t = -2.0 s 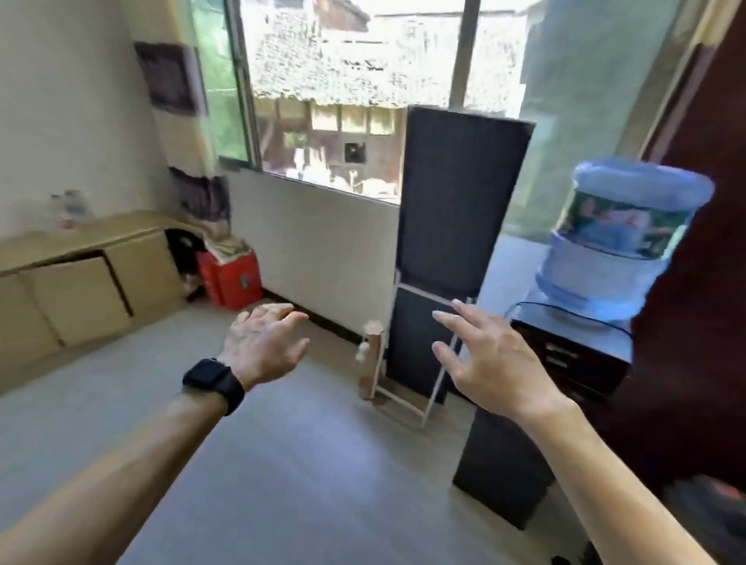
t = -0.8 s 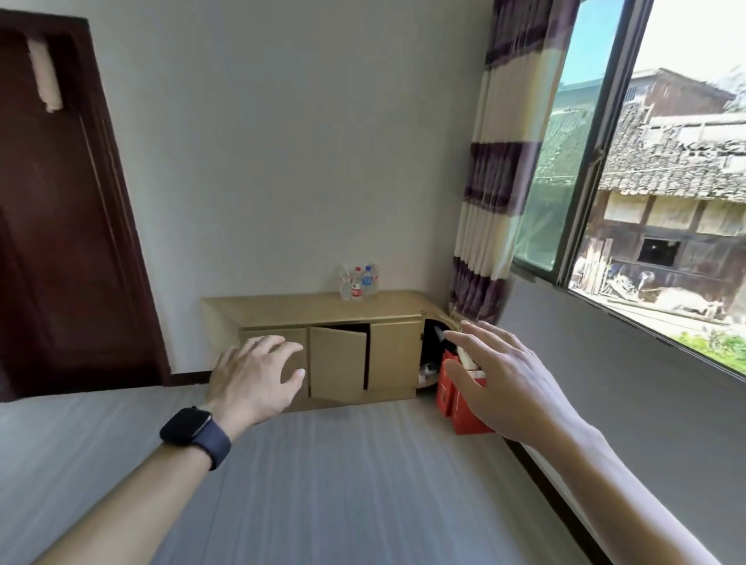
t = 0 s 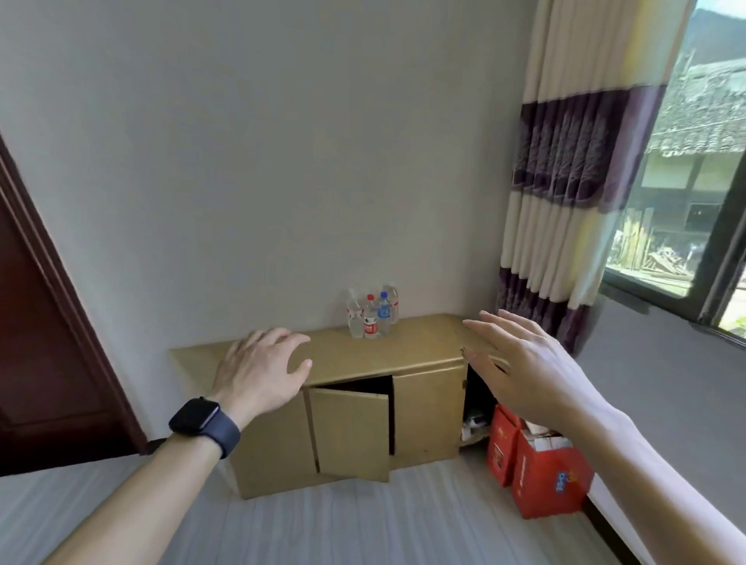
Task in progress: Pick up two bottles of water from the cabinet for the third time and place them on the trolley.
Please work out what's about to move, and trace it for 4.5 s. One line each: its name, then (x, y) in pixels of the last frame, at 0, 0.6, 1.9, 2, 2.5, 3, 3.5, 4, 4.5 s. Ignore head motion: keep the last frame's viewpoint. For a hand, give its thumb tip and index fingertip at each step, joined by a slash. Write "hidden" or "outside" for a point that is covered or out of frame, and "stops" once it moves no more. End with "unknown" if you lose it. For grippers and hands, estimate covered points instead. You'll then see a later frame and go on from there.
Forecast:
clear white-capped water bottle: hidden hidden (348, 290) (351, 291) (337, 298) (321, 310) (325, 315) (384, 334) (454, 471)
clear white-capped water bottle: (356, 317) (356, 317) (352, 314) (354, 316) (353, 318) (353, 332) (361, 338) (417, 403) outside
left hand: (310, 356)/(309, 333) (309, 298)/(307, 290) (351, 286)/(354, 285) (354, 287)/(355, 289) (331, 299)/(331, 298) (323, 307)/(326, 309) (330, 311)/(327, 310) (388, 339)/(389, 332) (474, 475)/(495, 469)
right hand: (471, 351)/(464, 318) (390, 280)/(389, 272) (349, 297)/(350, 291) (349, 297)/(352, 295) (345, 300)/(350, 298) (347, 308)/(352, 308) (361, 314)/(366, 317) (413, 373)/(415, 376) outside

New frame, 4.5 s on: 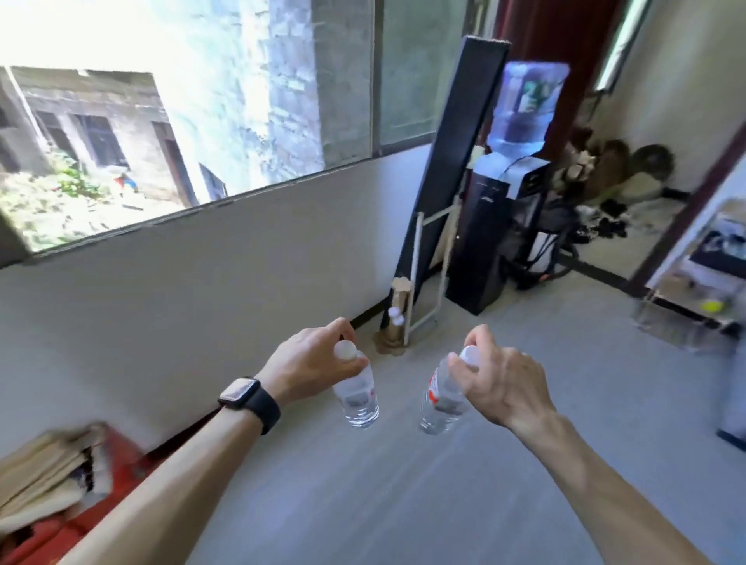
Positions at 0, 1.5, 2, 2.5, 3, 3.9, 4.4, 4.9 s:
clear white-capped water bottle: (356, 388) (672, 215) (691, 203) (721, 190) outside outside stops
clear white-capped water bottle: (448, 393) outside outside outside outside outside stops
left hand: (365, 357)/(349, 346) (695, 198)/(686, 196) (709, 194)/(703, 193) (738, 182)/(732, 181) outside outside stops
right hand: (455, 347)/(476, 350) outside outside outside outside outside outside outside

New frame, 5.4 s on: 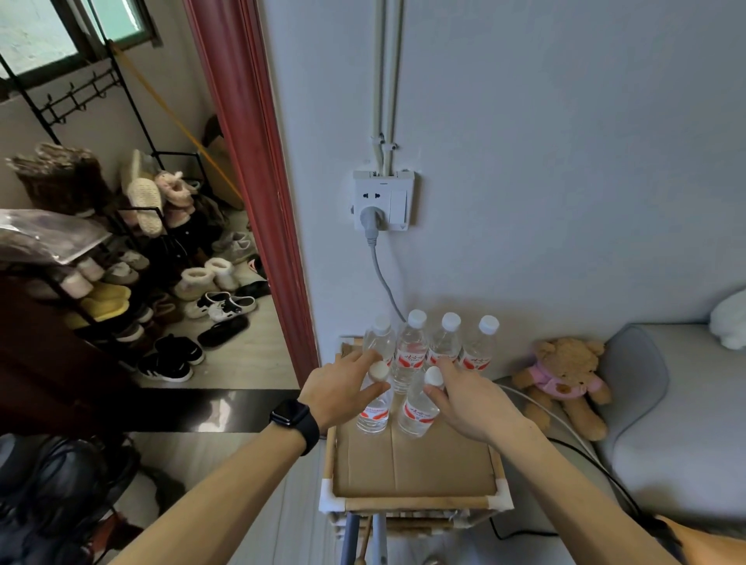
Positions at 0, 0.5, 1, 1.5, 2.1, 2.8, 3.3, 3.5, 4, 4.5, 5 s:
clear white-capped water bottle: (374, 401) (374, 402) (367, 391) (383, 383) (391, 378) (383, 380) (379, 378) (378, 377) (374, 378) (379, 377) (381, 378)
clear white-capped water bottle: (421, 403) (425, 403) (428, 402) (423, 390) (428, 381) (418, 383) (415, 380) (414, 379) (410, 380) (415, 378) (418, 379)
left hand: (390, 380)/(382, 356) (382, 383)/(391, 357) (373, 374)/(374, 355) (393, 361)/(383, 347) (417, 396)/(395, 340) (394, 396)/(371, 351) (399, 396)/(366, 358) (396, 398)/(378, 369) (392, 396)/(370, 367) (398, 396)/(373, 363) (398, 395)/(376, 363)
right hand: (426, 383)/(431, 361) (427, 382)/(431, 361) (429, 384)/(434, 361) (420, 371)/(426, 367) (410, 396)/(423, 356) (400, 408)/(415, 377) (394, 408)/(407, 376) (395, 409)/(403, 380) (394, 411)/(403, 380) (400, 407)/(409, 380) (399, 408)/(413, 378)

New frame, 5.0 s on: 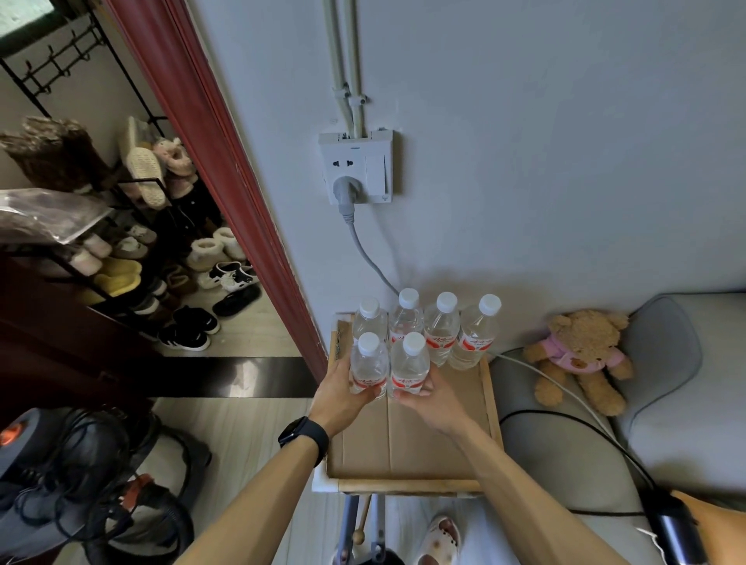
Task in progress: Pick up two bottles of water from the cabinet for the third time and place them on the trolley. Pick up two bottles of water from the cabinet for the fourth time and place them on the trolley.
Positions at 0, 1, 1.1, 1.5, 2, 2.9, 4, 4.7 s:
left hand: (388, 382)/(366, 347) outside outside unknown
right hand: (390, 395)/(408, 361) (303, 561)/(291, 540) outside unknown

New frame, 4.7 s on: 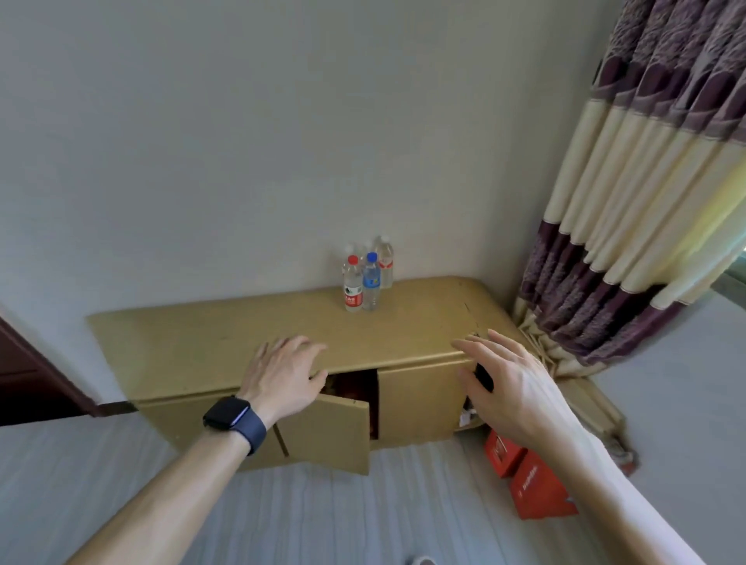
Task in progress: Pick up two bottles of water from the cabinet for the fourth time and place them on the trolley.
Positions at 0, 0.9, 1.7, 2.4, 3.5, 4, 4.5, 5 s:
clear white-capped water bottle: (368, 250) (368, 250) (372, 244) (421, 227) outside hidden hidden hidden
clear white-capped water bottle: (385, 263) (385, 263) (383, 262) (469, 282) hidden hidden hidden hidden
left hand: (328, 366)/(327, 340) (356, 222)/(359, 216) (374, 241)/(368, 239) (426, 226)/(426, 224) outside unknown
right hand: (461, 368)/(455, 341) (401, 222)/(402, 213) (392, 248)/(382, 238) (466, 253)/(478, 256) unknown

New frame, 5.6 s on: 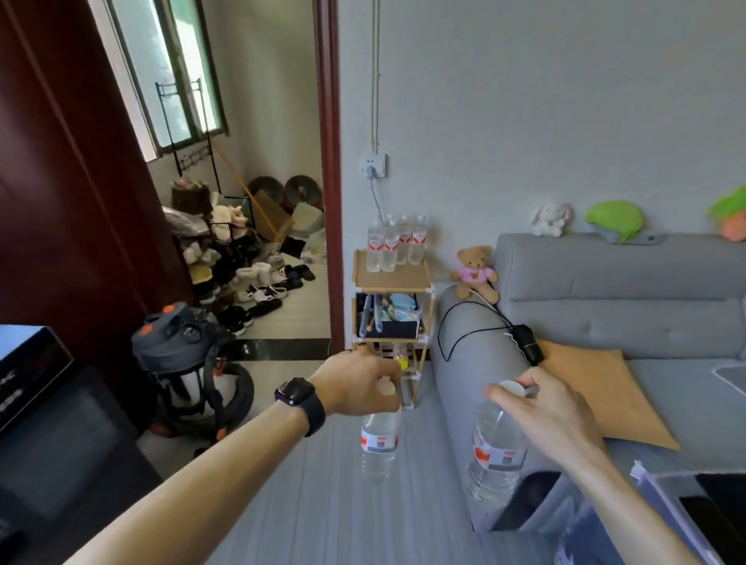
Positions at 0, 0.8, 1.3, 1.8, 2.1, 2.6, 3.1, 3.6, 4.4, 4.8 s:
clear white-capped water bottle: (380, 431) (410, 271) (407, 242) (410, 232) (412, 235) (412, 235) (408, 234) stops
clear white-capped water bottle: (499, 445) (459, 267) (433, 236) (424, 230) (426, 233) (426, 234) (422, 230) stops
left hand: (402, 397)/(396, 386) (416, 259)/(413, 258) (414, 231)/(412, 231) (419, 222)/(416, 223) (412, 229)/(413, 224) (410, 230)/(414, 223) (410, 225)/(406, 221) (409, 224)/(407, 221) stops
right hand: (485, 385)/(509, 399) (454, 254)/(464, 258) (430, 223)/(438, 230) (422, 223)/(429, 226) (422, 223)/(431, 229) (421, 226)/(423, 227) (420, 222)/(420, 222) (418, 226)/(419, 227) (419, 221)/(422, 222) (421, 222)/(422, 222)

